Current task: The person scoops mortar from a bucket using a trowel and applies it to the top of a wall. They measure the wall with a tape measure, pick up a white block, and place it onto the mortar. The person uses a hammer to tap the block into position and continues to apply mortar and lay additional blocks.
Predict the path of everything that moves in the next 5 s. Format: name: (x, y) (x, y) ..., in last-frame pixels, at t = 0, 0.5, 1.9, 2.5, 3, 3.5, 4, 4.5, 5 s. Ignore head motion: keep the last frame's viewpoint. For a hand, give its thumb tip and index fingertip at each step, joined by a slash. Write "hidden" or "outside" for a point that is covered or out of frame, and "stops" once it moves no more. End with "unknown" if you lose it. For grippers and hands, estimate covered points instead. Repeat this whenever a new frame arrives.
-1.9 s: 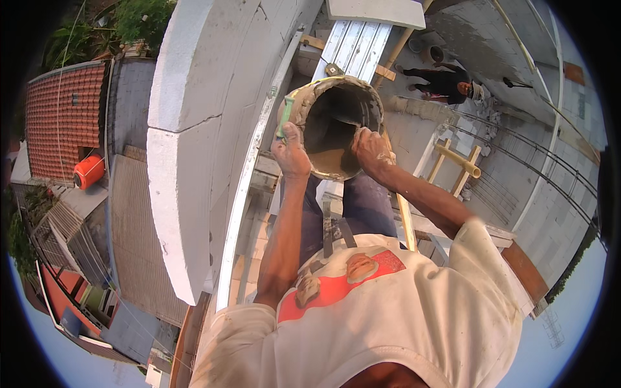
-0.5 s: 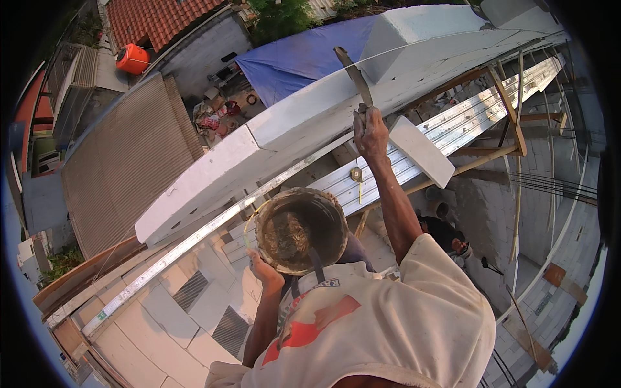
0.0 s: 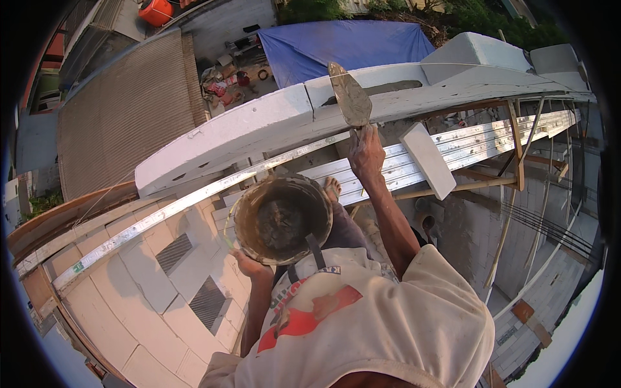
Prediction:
mortar bucket: (282, 219) (252, 230) (234, 243) (217, 251) (232, 240) (229, 245) (225, 236) (217, 243) (224, 236)
trowel with wooden handle: (354, 103) (258, 203) (241, 231) (244, 253) (243, 189) (237, 157) (242, 210) (233, 235) (235, 241)
left hand: (230, 249)/(241, 236) (215, 271)/(222, 259) (206, 282)/(216, 272) (187, 277)/(194, 263) (204, 282)/(210, 272) (201, 285)/(210, 272) (194, 274)/(200, 263) (190, 271)/(200, 268) (196, 275)/(202, 265)
right hand: (354, 139)/(360, 126) (288, 217)/(281, 203) (273, 224)/(263, 214) (264, 248)/(262, 246) (273, 211)/(274, 212) (269, 186)/(261, 170) (260, 218)/(248, 205) (264, 230)/(257, 226) (259, 245)/(268, 237)

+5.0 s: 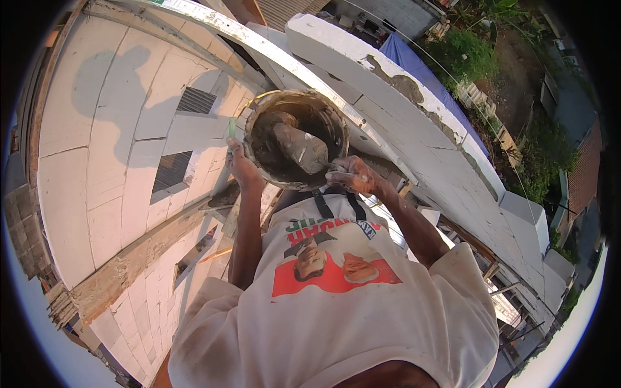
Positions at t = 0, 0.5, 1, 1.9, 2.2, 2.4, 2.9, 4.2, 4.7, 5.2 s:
mortar bucket: (295, 139) (284, 148) (279, 146) (299, 151) (306, 149) (303, 153) (324, 161) (409, 195) (383, 185) (394, 190)
trowel with wooden handle: (308, 153) (406, 88) (479, 159) (305, 171) (318, 165) (371, 148) (477, 165) (371, 201) (474, 208) (472, 202)
left hand: (229, 140)/(241, 139) (225, 148)/(235, 145) (217, 150)/(230, 146) (239, 153)/(252, 165) (238, 156)/(251, 159) (238, 158)/(248, 152) (263, 152)/(274, 148) (403, 147)/(387, 160) (376, 134)/(372, 146) (389, 138)/(380, 150)
right hand: (330, 178)/(335, 179) (410, 126)/(417, 116) (472, 178)/(477, 172) (329, 192)/(331, 187) (342, 189)/(350, 191) (386, 189)/(386, 188) (469, 199)/(474, 192) (377, 230)/(379, 225) (457, 231)/(456, 233) (451, 227)/(458, 224)

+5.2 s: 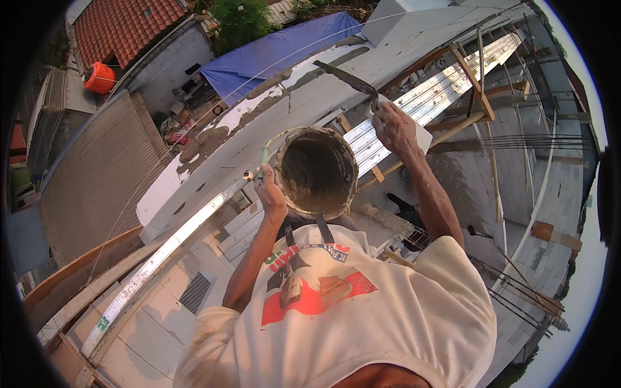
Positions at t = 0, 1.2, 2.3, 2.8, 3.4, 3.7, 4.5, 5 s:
mortar bucket: (315, 173) (334, 160) (335, 163) (326, 175) (311, 180) (301, 188) stops
trowel with wooden handle: (357, 84) (333, 168) (411, 29) (329, 186) (321, 190) stops
yellow tape measure: (343, 150) (343, 150) (343, 150) (343, 150) (343, 150) (340, 149) (351, 185) (333, 183)
left hand: (261, 164)/(272, 175) (276, 142)/(284, 151) (291, 156)/(300, 164) (287, 159)/(286, 159) (280, 162)/(285, 169) (271, 176)/(275, 179) (325, 185)/(330, 189) (238, 199)/(250, 194)
right hand: (376, 119)/(376, 109) (346, 192)/(352, 192) (433, 46)/(425, 54) (349, 192)/(353, 191) (349, 164)/(354, 160) (337, 156)/(341, 146) (357, 190)/(359, 184) (343, 188)/(327, 174)

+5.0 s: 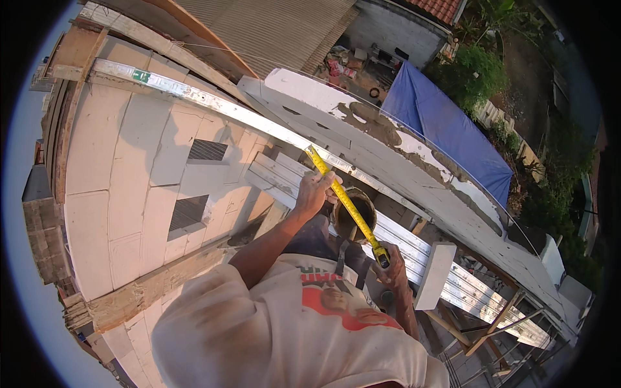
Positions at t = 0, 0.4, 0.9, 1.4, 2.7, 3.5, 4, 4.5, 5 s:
yellow tape measure: (381, 256) (391, 200) (339, 152) (376, 177) (372, 170) (381, 195) (375, 257) (378, 272) (374, 229)
left hand: (334, 174)/(341, 182) (260, 153)/(267, 153) (277, 105)/(282, 111) (267, 101)/(268, 105) (270, 98)/(273, 101) (244, 105)/(256, 104) (273, 201)/(273, 202) (324, 199)/(320, 198) (385, 224)/(382, 221)
right hand: (375, 263)/(383, 244) (385, 204)/(392, 184) (334, 157)/(336, 135) (377, 181)/(377, 159) (379, 181)/(380, 159) (378, 206)/(388, 182) (365, 265)/(377, 244) (364, 271)/(379, 269) (368, 227)/(373, 228)

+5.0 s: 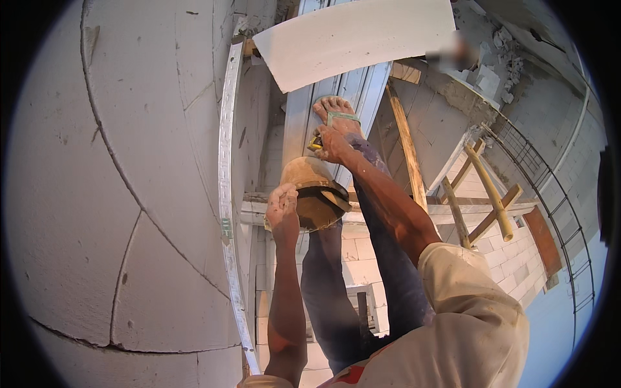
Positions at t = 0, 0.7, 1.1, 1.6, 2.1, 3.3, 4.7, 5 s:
white concrete block: (357, 37) (367, 40) (362, 59) (360, 66) (371, 89) outside (155, 387) (154, 384)
left hand: (291, 190)/(289, 185) (262, 65)/(269, 70) (264, 87)/(268, 101) (281, 103)/(258, 99) (311, 144)/(307, 123) outside outside outside
right hand: (317, 154)/(316, 133) (448, 41)/(459, 51) (454, 39)/(465, 52) (417, 48)/(428, 17) (433, 84)/(416, 62) unknown

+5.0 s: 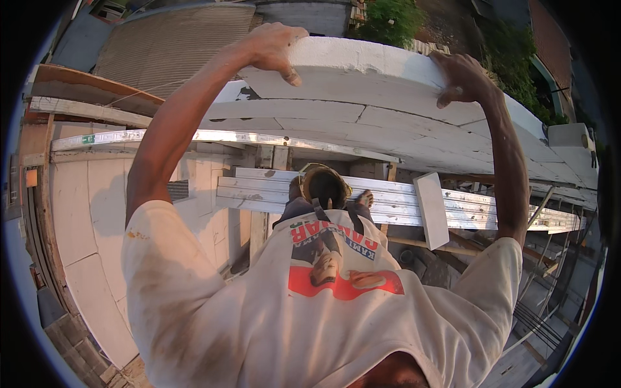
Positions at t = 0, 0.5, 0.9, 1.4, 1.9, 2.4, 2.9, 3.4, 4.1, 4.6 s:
white concrete block: (364, 70) (372, 78) (372, 78) (372, 78) (372, 78) (372, 78) (382, 89) (385, 95) (373, 94) (345, 86)
claw hammer with wooden handle: (589, 145) (589, 145) (589, 145) (589, 145) (595, 150) (577, 136) (550, 99) (531, 102) (511, 105) (415, 54)
left hand: (288, 84)/(304, 43) (297, 92)/(310, 24) (340, 186)/(345, 167) (306, 184)/(300, 182) (315, 184)/(310, 184) (383, 58)/(382, 47) (415, 70)/(395, 69) (406, 65)/(390, 65) (371, 66)/(361, 59) (296, 56)/(309, 51)
right hand: (450, 106)/(435, 62) (446, 127)/(463, 77) (353, 271)/(354, 270) (507, 200)/(506, 194) unknown

